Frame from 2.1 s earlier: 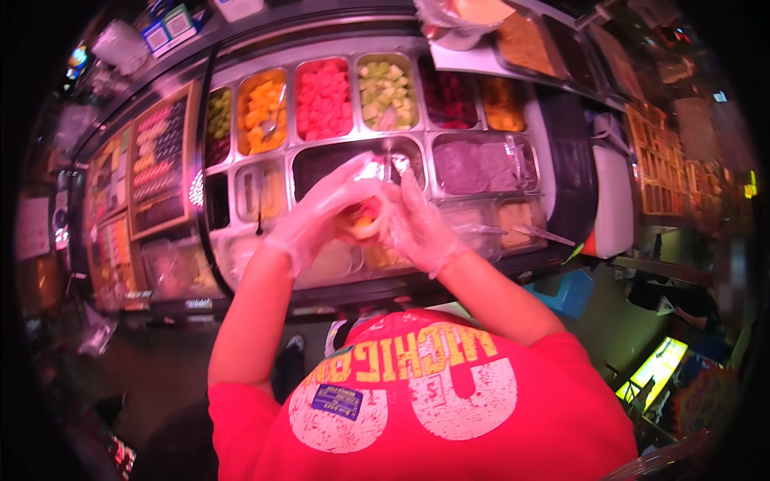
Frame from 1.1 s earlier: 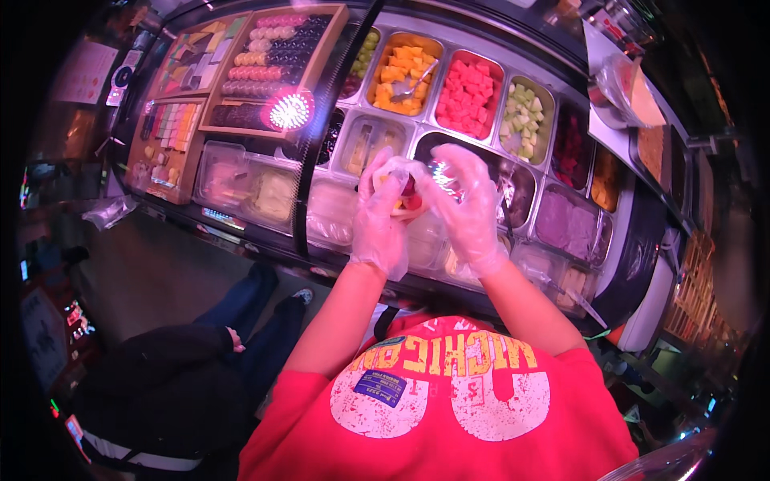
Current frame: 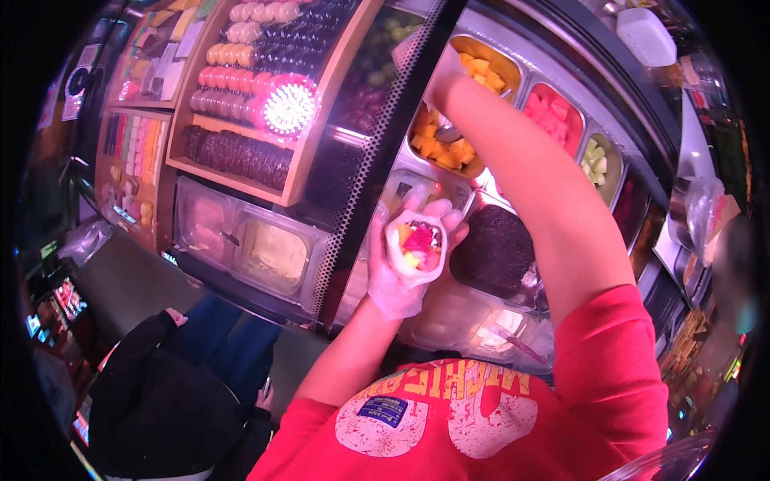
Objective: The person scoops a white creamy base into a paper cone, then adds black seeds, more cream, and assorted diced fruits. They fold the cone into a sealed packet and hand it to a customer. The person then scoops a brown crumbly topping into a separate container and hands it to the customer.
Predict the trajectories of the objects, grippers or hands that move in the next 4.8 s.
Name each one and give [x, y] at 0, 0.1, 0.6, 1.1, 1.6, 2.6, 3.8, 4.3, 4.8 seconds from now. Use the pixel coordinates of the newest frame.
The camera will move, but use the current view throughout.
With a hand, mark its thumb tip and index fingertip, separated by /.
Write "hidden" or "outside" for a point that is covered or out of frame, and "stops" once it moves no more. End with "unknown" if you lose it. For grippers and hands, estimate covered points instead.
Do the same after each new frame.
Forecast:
fruit-filled white mochi ball: [416, 247] [417, 242] [406, 228] [409, 237] [412, 251] [440, 306] [483, 414] [479, 409] [491, 383]
green grape: hidden hidden hidden [420, 253] [412, 254] [440, 305] [485, 394] [479, 399] [486, 376]
dark red grape: hidden hidden hidden hidden hidden [461, 327] [493, 399] [493, 403] [505, 379]
left hand: [372, 215]/[414, 193] [370, 212]/[412, 189] [359, 203]/[395, 184] [371, 216]/[411, 191] [359, 230]/[410, 208] [384, 286]/[447, 247] [464, 372]/[519, 366] [493, 405]/[509, 391] [502, 367]/[521, 364]
right hand: [387, 53]/[388, 48] [377, 42]/[375, 43] [394, 70]/[395, 63] [427, 263]/[425, 251] [392, 110]/[389, 105] [466, 324]/[470, 318] [490, 427]/[487, 426] [485, 420]/[481, 424] [490, 369]/[480, 370]

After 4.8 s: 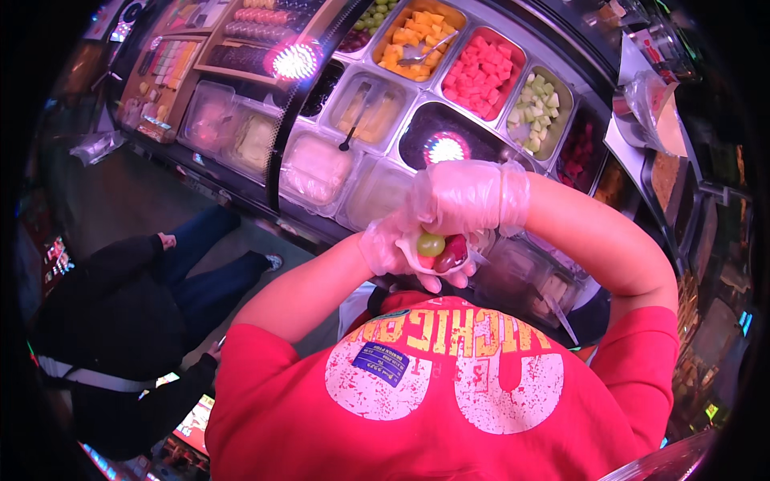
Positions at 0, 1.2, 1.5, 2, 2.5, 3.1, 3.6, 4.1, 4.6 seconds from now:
fruit-filled white mochi ball: [437, 250] [443, 204] [438, 203] [426, 199] [431, 226] [408, 246] [405, 247] [411, 248] [416, 232]
green grape: [431, 244] [436, 194] hidden hidden hidden hidden hidden hidden hidden
dark red grape: [454, 251] [458, 210] [448, 213] hidden hidden hidden hidden hidden hidden
left hand: [446, 223]/[473, 242] [424, 152]/[478, 189] [424, 165]/[470, 176] [380, 158]/[443, 151] [379, 180]/[449, 173] [393, 217]/[435, 213] [398, 208]/[433, 213] [399, 212]/[428, 216] [400, 191]/[430, 198]
right hand: [432, 223]/[422, 227] [438, 167]/[412, 158] [449, 204]/[432, 202] [469, 250]/[457, 232] [471, 205]/[460, 199] [431, 214]/[427, 209] [426, 211]/[422, 205] [446, 179]/[441, 176] [451, 189]/[450, 183]

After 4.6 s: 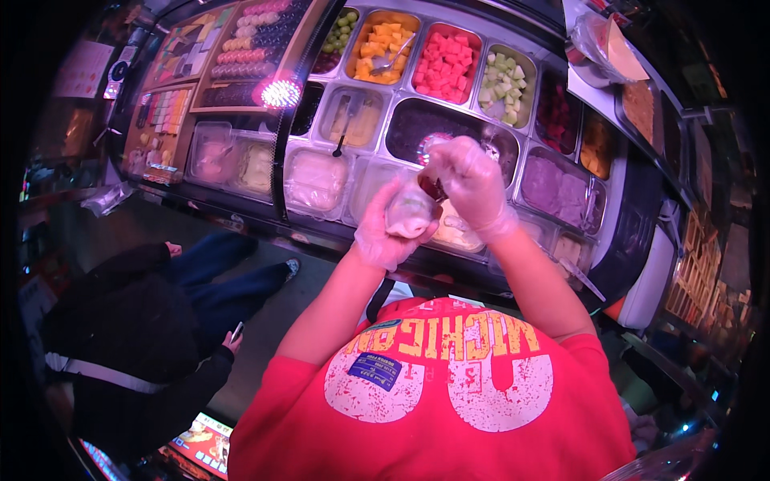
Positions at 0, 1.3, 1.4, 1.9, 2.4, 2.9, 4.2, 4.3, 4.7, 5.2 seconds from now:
fruit-filled white mochi ball: [413, 210] [423, 183] [411, 184] [416, 189] [404, 213] [405, 184] [405, 242] [406, 234] [439, 218] [525, 238]
left hand: [391, 179]/[420, 181] [409, 168]/[424, 147] [369, 161]/[412, 145] [379, 173]/[406, 146] [345, 193]/[404, 156] [346, 162]/[392, 138] [379, 221]/[411, 167] [375, 212]/[416, 166] [401, 202]/[443, 178] [531, 224]/[533, 207]
right hand: [433, 161]/[430, 156] [352, 257]/[345, 239] [346, 290]/[331, 273] [435, 228]/[434, 218] [434, 227]/[430, 218] [440, 124]/[435, 122] [402, 218]/[400, 202] [407, 211]/[406, 191] [469, 183]/[460, 160] [546, 241]/[532, 213]

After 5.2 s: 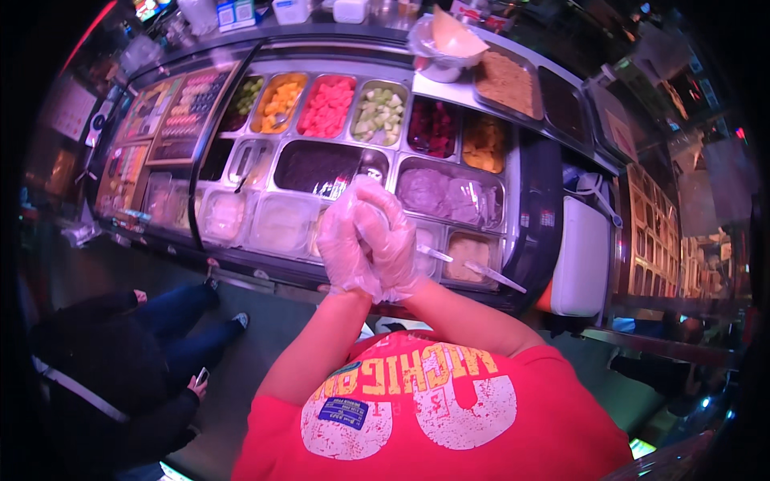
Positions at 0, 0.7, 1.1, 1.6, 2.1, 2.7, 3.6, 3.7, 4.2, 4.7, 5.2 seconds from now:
fruit-filled white mochi ball: [365, 222] [507, 194] [530, 212] [544, 215] [522, 233] [503, 157] [530, 77] stops
left hand: [347, 200]/[357, 189] [475, 153]/[472, 113] [500, 136]/[503, 99] [528, 242]/[506, 189] [524, 250]/[492, 206] [494, 135]/[484, 127] [487, 56]/[477, 54] [492, 63]/[484, 61] [513, 67]/[511, 68] [452, 98]/[447, 98] [495, 57]/[492, 63]
right hand: [363, 210]/[359, 195] [541, 182]/[503, 154] [563, 203]/[523, 171] [575, 196]/[524, 170] [539, 206]/[502, 203] [536, 150]/[522, 119] [503, 59]/[499, 62] [496, 59]/[488, 59] [509, 77]/[504, 73] [485, 121]/[481, 116] [519, 66]/[514, 68]

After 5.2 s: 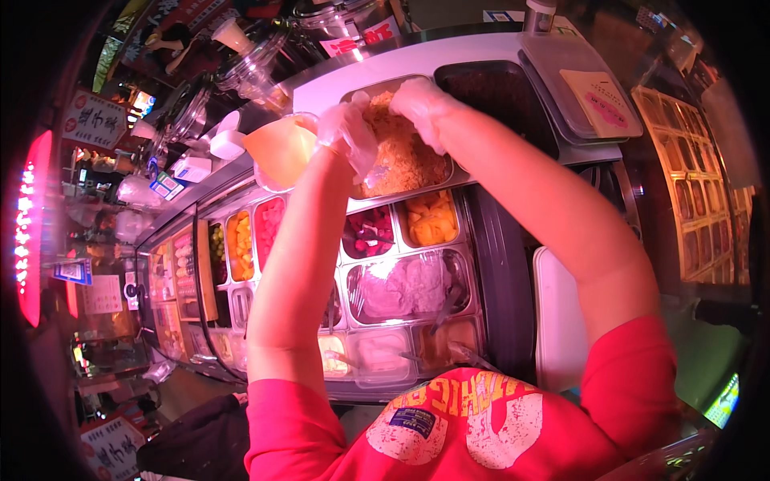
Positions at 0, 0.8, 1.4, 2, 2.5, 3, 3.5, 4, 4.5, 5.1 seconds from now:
fruit-filled white mochi ball: [391, 138] [388, 136] [383, 138] [385, 125] [385, 133] [388, 138] [400, 112] [354, 109] [277, 162] [291, 169]
left hand: [363, 109]/[370, 113] [350, 117]/[370, 122] [352, 119]/[373, 124] [343, 114]/[358, 113] [361, 119]/[376, 119] [385, 121]/[384, 123] [340, 93]/[364, 96] [328, 90]/[356, 89] [239, 145]/[267, 139] [278, 138]/[284, 140]
right hand: [390, 105]/[393, 104] [399, 120]/[399, 120] [392, 108]/[389, 114] [404, 91]/[400, 94] [394, 95]/[391, 99] [386, 112]/[384, 110] [421, 84]/[410, 84] [389, 73]/[376, 82] [274, 124]/[292, 144] [299, 140]/[306, 143]

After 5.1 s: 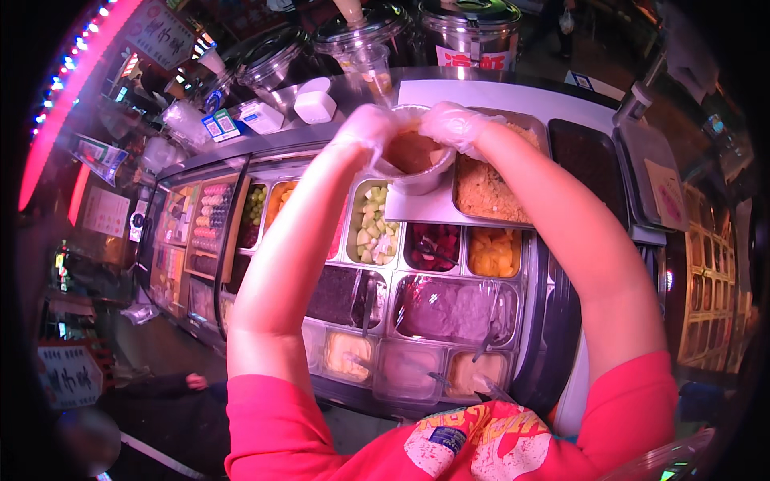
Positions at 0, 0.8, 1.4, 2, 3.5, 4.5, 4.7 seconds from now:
fruit-filled white mochi ball: [411, 155] [411, 155] [411, 155] [406, 146] [273, 465] outside outside
tan paper wrapper: [411, 137] [408, 142] [408, 142] [401, 127] [272, 463] outside outside
clear plastic bag: [414, 166] [412, 161] [410, 158] [391, 140] [267, 466] outside outside
left hand: [406, 120]/[404, 125] [365, 125]/[359, 135] [357, 125]/[354, 139] [338, 66]/[340, 61] [230, 444]/[229, 436] [327, 426]/[352, 410] [371, 413]/[400, 396]
right hand: [419, 131]/[421, 137] [454, 112]/[456, 119] [445, 137]/[462, 139] [398, 63]/[398, 56] [392, 436]/[356, 453] [401, 474]/[395, 468] outside

